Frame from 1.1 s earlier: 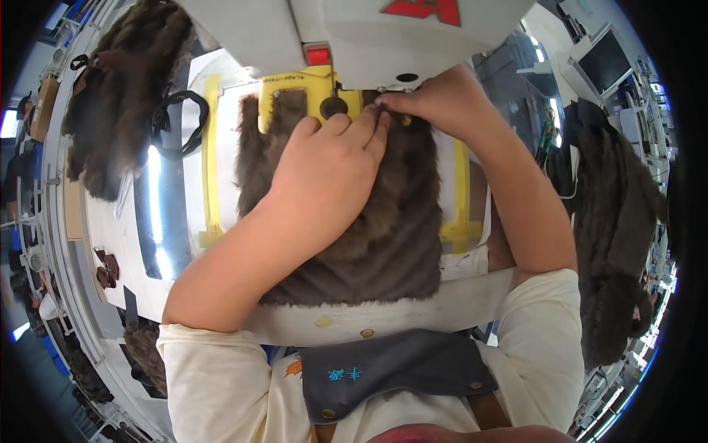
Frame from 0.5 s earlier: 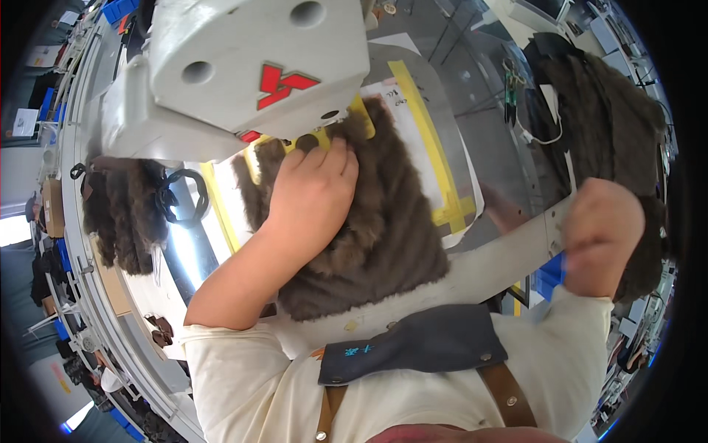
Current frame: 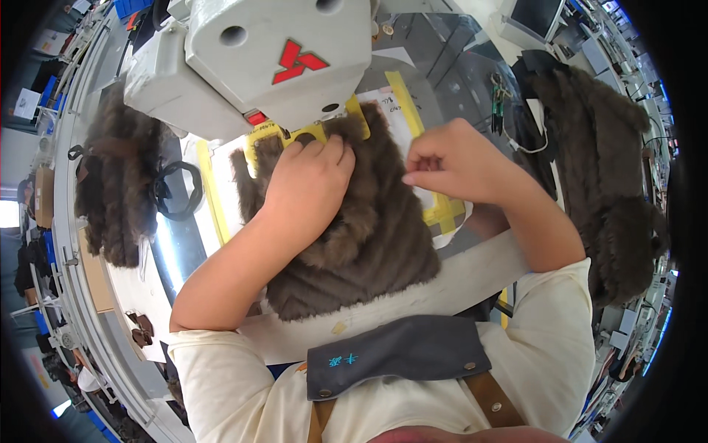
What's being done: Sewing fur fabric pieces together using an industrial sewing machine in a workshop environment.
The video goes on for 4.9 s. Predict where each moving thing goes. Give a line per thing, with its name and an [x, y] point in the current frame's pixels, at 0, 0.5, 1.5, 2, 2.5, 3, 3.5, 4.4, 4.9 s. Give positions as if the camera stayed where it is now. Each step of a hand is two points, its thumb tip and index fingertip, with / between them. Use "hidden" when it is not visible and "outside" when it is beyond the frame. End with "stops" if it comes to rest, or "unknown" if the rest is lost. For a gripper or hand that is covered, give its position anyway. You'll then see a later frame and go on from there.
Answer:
small brown fur piece: [345, 227] [334, 184] [336, 200] [348, 185] [352, 192] stops
left hand: [328, 174]/[342, 149] [367, 217]/[379, 203] [377, 252]/[389, 242] [366, 249]/[385, 240] [364, 248]/[387, 244] [366, 245]/[404, 245] stops
right hand: [414, 181]/[421, 172] [393, 139]/[399, 135] [346, 135]/[357, 121] [487, 62]/[470, 25] [525, 42]/[522, 41] [527, 40]/[531, 35] [524, 50]/[534, 41] [524, 48]/[543, 41] [531, 37]/[553, 30]

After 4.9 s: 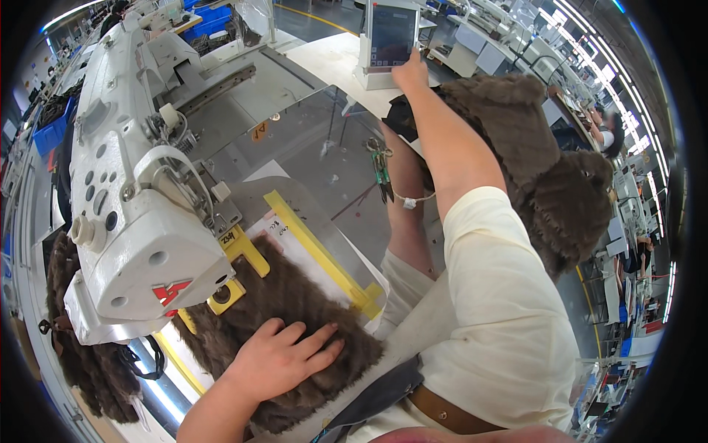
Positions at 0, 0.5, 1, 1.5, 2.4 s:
small brown fur piece: [277, 317] [274, 317] [273, 316] [272, 320] [289, 346]
left hand: [309, 356]/[336, 343] [309, 357]/[335, 343] [309, 358]/[334, 342] [313, 358]/[335, 343] [267, 329]/[263, 300]
right hand: [397, 68]/[415, 48] [398, 58]/[416, 38] [397, 59]/[418, 36] [406, 57]/[418, 38] [306, 236]/[289, 227]

